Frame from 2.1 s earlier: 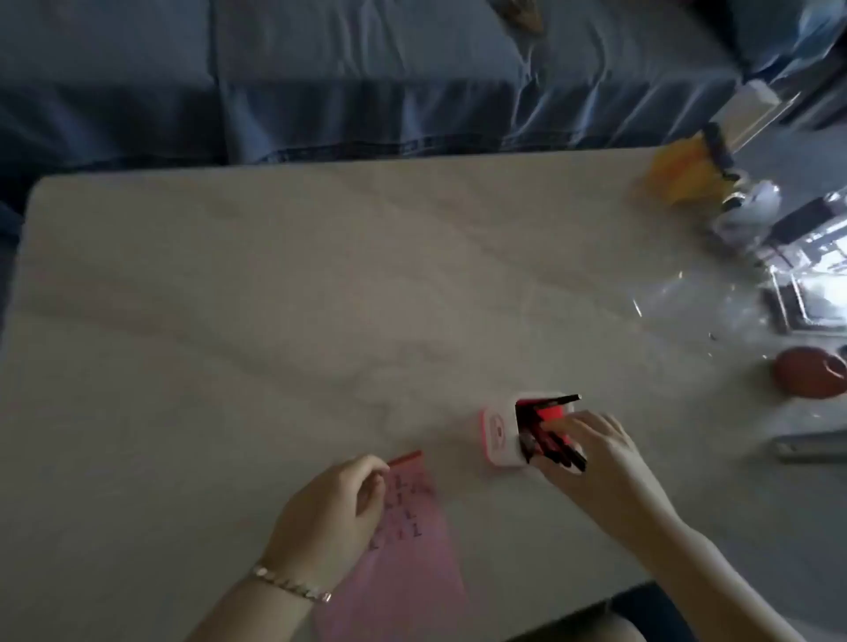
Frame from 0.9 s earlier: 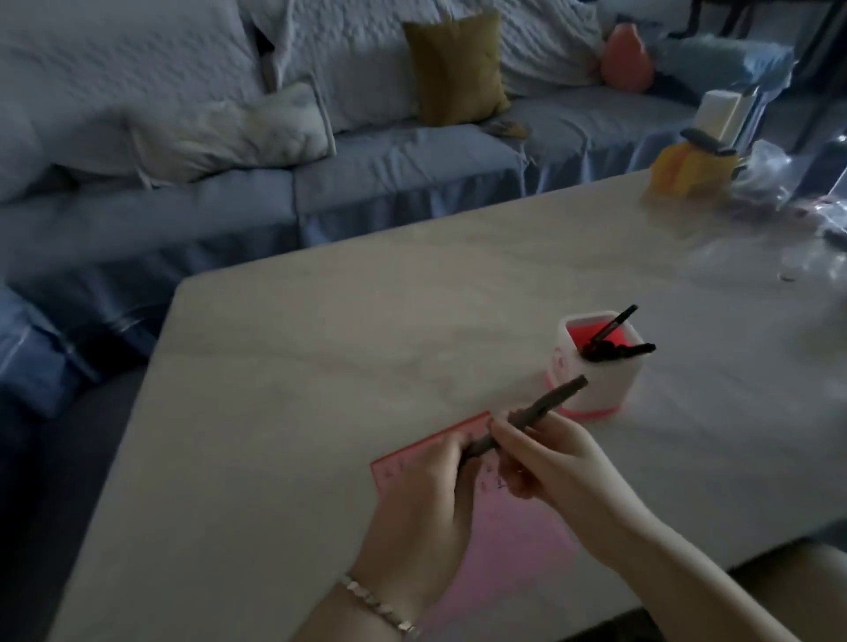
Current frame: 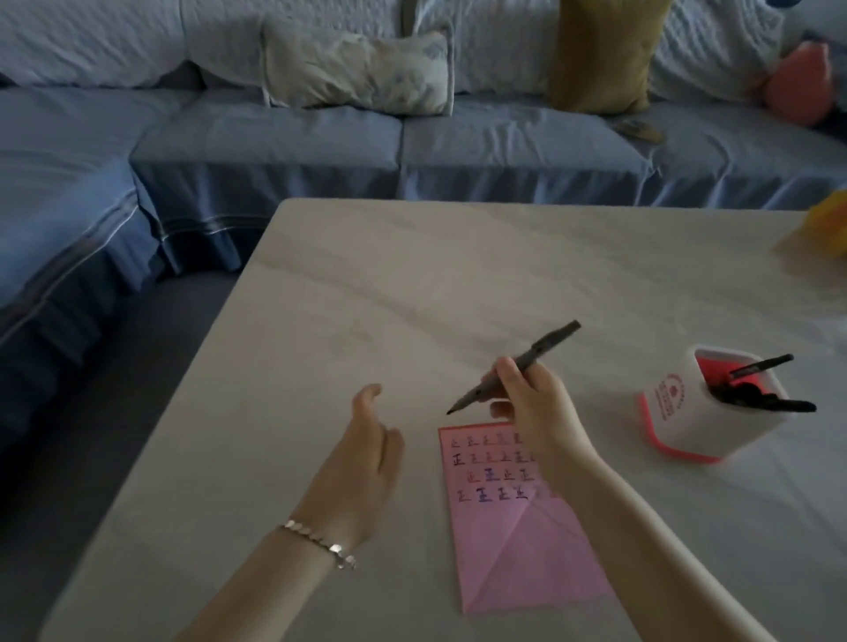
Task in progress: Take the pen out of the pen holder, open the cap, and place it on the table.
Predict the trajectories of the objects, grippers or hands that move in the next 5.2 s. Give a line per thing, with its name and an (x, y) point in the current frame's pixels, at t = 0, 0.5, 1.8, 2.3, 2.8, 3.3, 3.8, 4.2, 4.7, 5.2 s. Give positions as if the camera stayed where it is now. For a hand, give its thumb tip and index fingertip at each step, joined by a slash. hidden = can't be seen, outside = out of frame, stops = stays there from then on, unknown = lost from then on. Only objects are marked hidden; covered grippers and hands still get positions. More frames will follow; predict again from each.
gray pen: (513, 368) (399, 382) (412, 383) stops
gray pen cap: hidden (347, 412) (383, 413) stops
red marker: hidden hidden (812, 327) (581, 404) (566, 424) (523, 413) (441, 371) (467, 364) stops
red marker cap: hidden hidden (742, 332) (642, 375) (548, 415) (460, 453) (348, 432) (446, 386) hidden hidden
left hand: (391, 420)/(385, 375) (358, 410)/(358, 400) (493, 420)/(505, 403) (540, 442)/(539, 424) (531, 464)/(538, 453) (504, 446)/(513, 430) (359, 434)/(353, 433) (448, 390)/(445, 388) (449, 419)/(464, 402) (519, 411)/(528, 402)
right hand: (489, 358)/(479, 379) (395, 385)/(407, 382) (781, 337)/(757, 322) (535, 409)/(528, 400) (517, 436)/(515, 453) (506, 413)/(499, 419) (428, 365)/(444, 366) (530, 399)/(524, 386) (718, 400)/(720, 376) (723, 365)/(719, 354)

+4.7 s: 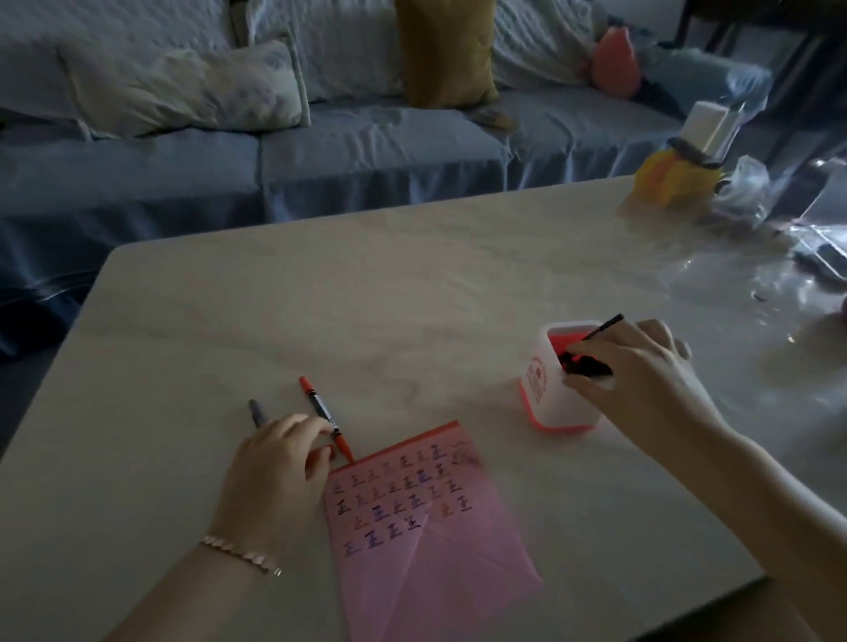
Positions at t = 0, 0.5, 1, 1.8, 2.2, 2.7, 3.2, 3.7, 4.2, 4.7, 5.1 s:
thin black marker: hidden (574, 357) (587, 342) (378, 438) (376, 408) (366, 402) (352, 403) stops
black marker cap: hidden hidden hidden hidden (320, 470) (257, 491) (373, 421) (368, 424) (361, 428) (353, 432) (353, 432)
thick whiteboard marker: hidden hidden hidden (566, 372) (566, 372) (566, 372) (573, 361) (579, 349) (418, 415) (415, 444) (412, 460)
thick black marker cap: hidden hidden hidden hidden hidden hidden hidden hidden (372, 444) (368, 487) (358, 503)
left hand: (321, 466)/(332, 444) (379, 445)/(388, 431) (393, 443)/(403, 433) (380, 471)/(392, 456) (348, 452)/(341, 439) (266, 484)/(272, 460) (373, 413)/(378, 406) (369, 424)/(379, 400) (388, 448)/(399, 418) (403, 467)/(416, 460) (405, 486)/(422, 452)
right hand: (568, 376)/(568, 352) (558, 346)/(554, 336) (580, 328)/(576, 329) (364, 460)/(357, 441) (394, 399)/(386, 388) (369, 396)/(378, 390) (514, 400)/(506, 387) (567, 356)/(578, 338) (435, 397)/(428, 392) (396, 444)/(389, 460) (396, 458)/(391, 468)

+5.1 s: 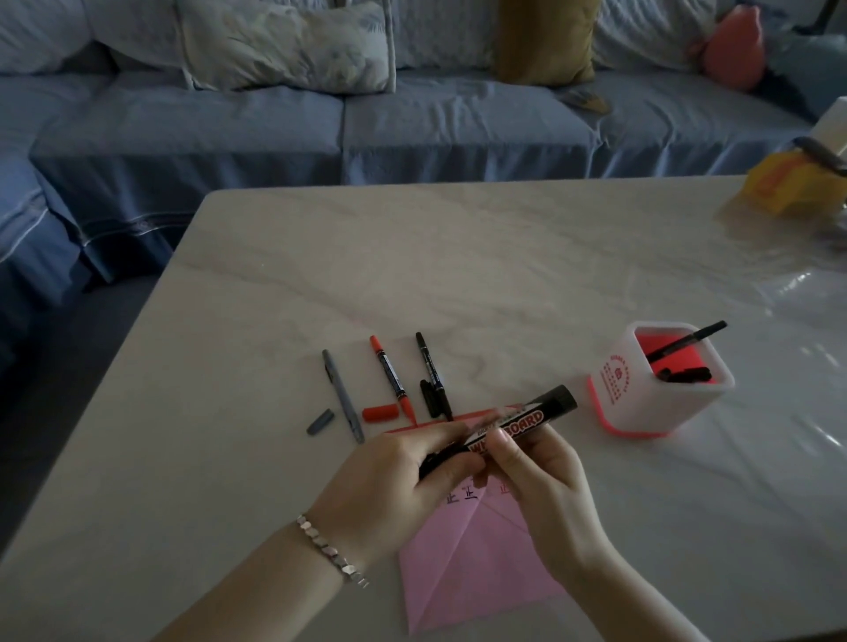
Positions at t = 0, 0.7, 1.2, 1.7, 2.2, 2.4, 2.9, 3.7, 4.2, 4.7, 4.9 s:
thick whiteboard marker: (503, 429) (480, 365) stops
thick black marker cap: (437, 462) (378, 413) (478, 390) (468, 405) stops
thin black marker: (684, 376) (684, 376) (692, 362) (700, 348) (515, 386) (506, 403) (516, 407) (529, 366) stops
black marker cap: hidden hidden hidden hidden hidden hidden hidden (408, 425) (521, 383) (512, 387) (512, 387)
thin black marker: hidden hidden hidden (667, 374) (667, 374) (667, 374) (667, 374) (667, 374) (676, 361) (686, 346) (621, 343)
left hand: (493, 453)/(507, 424) (394, 411)/(400, 392) (472, 378)/(481, 372) (468, 399)/(477, 379) (498, 414)/(495, 401) (476, 429)/(482, 413) (490, 434)/(481, 447) (425, 419)/(429, 403) (511, 376)/(521, 372) (479, 398)/(485, 380) (507, 402)/(489, 342)
right hand: (482, 425)/(473, 435) (468, 359)/(489, 362) (663, 390)/(663, 372) (701, 348)/(691, 339) (494, 391)/(491, 381) (472, 410)/(463, 404) (482, 417)/(471, 417) (515, 357)/(529, 364) (664, 384)/(667, 357) (696, 333)/(686, 327) (675, 324)/(643, 317)

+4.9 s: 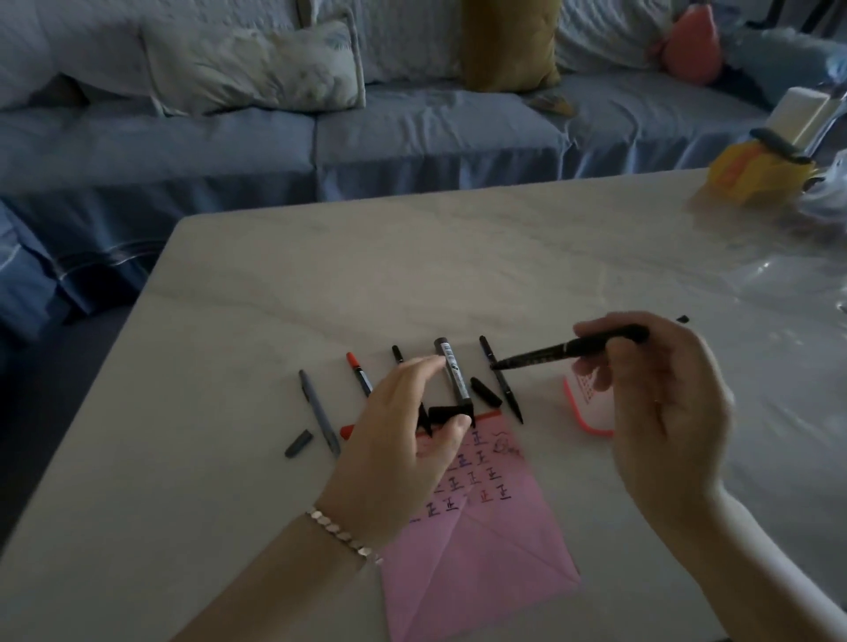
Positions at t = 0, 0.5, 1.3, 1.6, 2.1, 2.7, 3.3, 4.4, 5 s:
thin black marker: (569, 349) (477, 444) (499, 451) (519, 463) (594, 410) (589, 448) stops
black marker cap: hidden hidden hidden hidden (417, 495) (553, 474) (569, 477) stops
thin black marker: (682, 319) (682, 319) (682, 319) (682, 319) (682, 319) (682, 319) (649, 337) (487, 449) (447, 504)
left hand: (472, 413)/(453, 353) (459, 463)/(457, 419) (485, 481)/(497, 479) (499, 502)/(509, 495) (460, 474)/(449, 447) (557, 468)/(554, 462) (517, 457)/(527, 439) (444, 466)/(454, 439) (428, 521)/(428, 508)
right hand: (616, 328)/(589, 322) (467, 421)/(448, 422) (467, 474)/(462, 478) (480, 483)/(475, 495) (586, 394)/(574, 399) (637, 428)/(633, 443) (656, 328)/(655, 318) (468, 421)/(474, 442) (416, 475)/(436, 510)

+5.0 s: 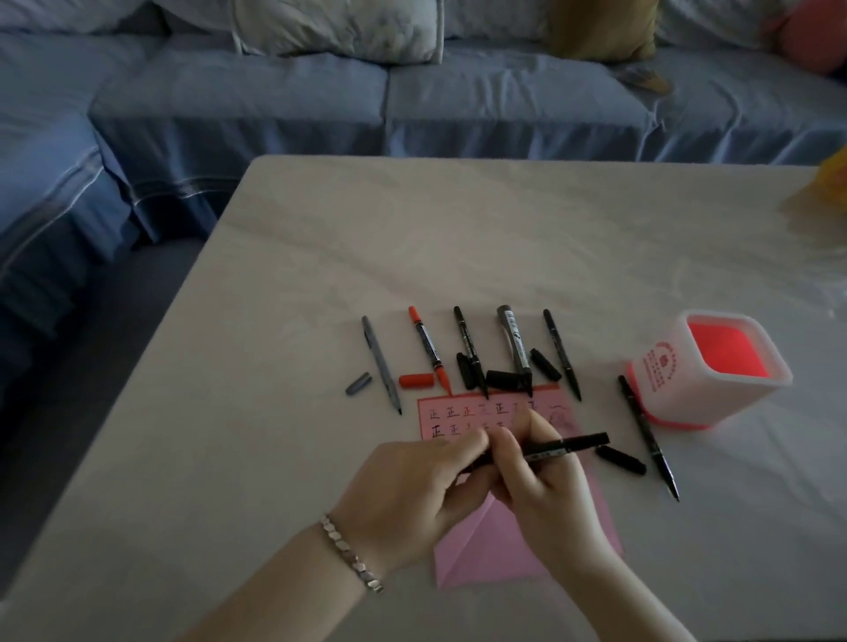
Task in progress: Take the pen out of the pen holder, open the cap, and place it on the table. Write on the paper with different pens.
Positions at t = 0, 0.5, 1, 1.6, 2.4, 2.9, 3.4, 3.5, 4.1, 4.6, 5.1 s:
thin black marker: (536, 451) (547, 475) (584, 495) (509, 485) (509, 486) (511, 486) (505, 486) (505, 488) (515, 486) (519, 448) (350, 393)
left hand: (500, 468)/(495, 458) (301, 464)/(303, 454) (449, 587)/(456, 545) (448, 585)/(460, 551) (448, 585)/(452, 552) (448, 587)/(450, 555) (448, 587)/(448, 554) (449, 585)/(447, 555) (449, 584)/(447, 550) stops
right hand: (489, 425)/(505, 461) (527, 446)/(504, 448) (527, 459)/(525, 461) (465, 449)/(468, 492) (463, 455)/(472, 492) (465, 461)/(475, 495) (459, 460)/(470, 496) (459, 464)/(465, 497) (473, 463)/(479, 500) (471, 426)/(473, 435) (348, 412)/(357, 392)

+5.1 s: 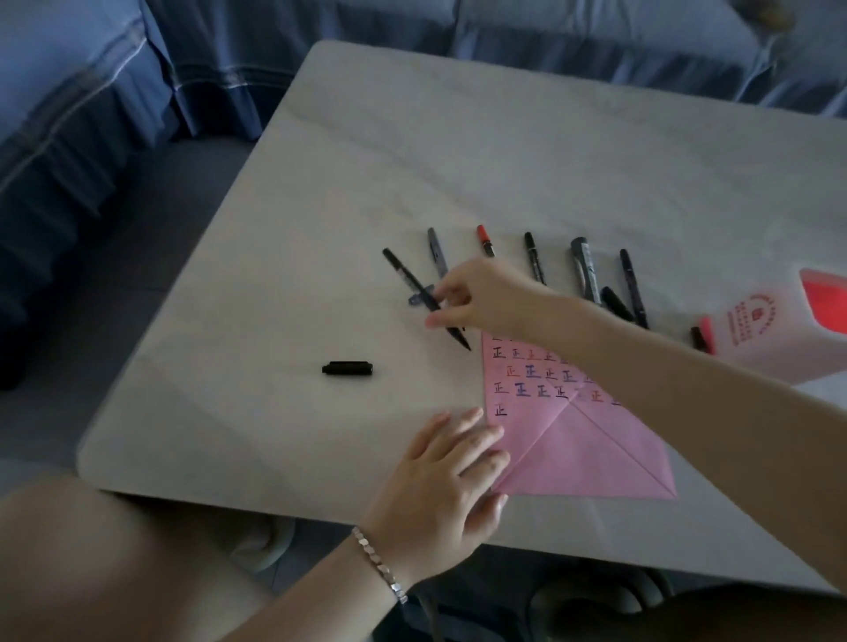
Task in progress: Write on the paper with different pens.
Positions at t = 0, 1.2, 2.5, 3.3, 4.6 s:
gray pen: (439, 257) (626, 297) (613, 417) (618, 419) (668, 408)
thin black marker: (426, 298) (388, 332) stops
right hand: (420, 317)/(426, 301) (579, 338)/(575, 334) (543, 378)/(550, 417) (550, 383)/(552, 419) (593, 358)/(592, 387)

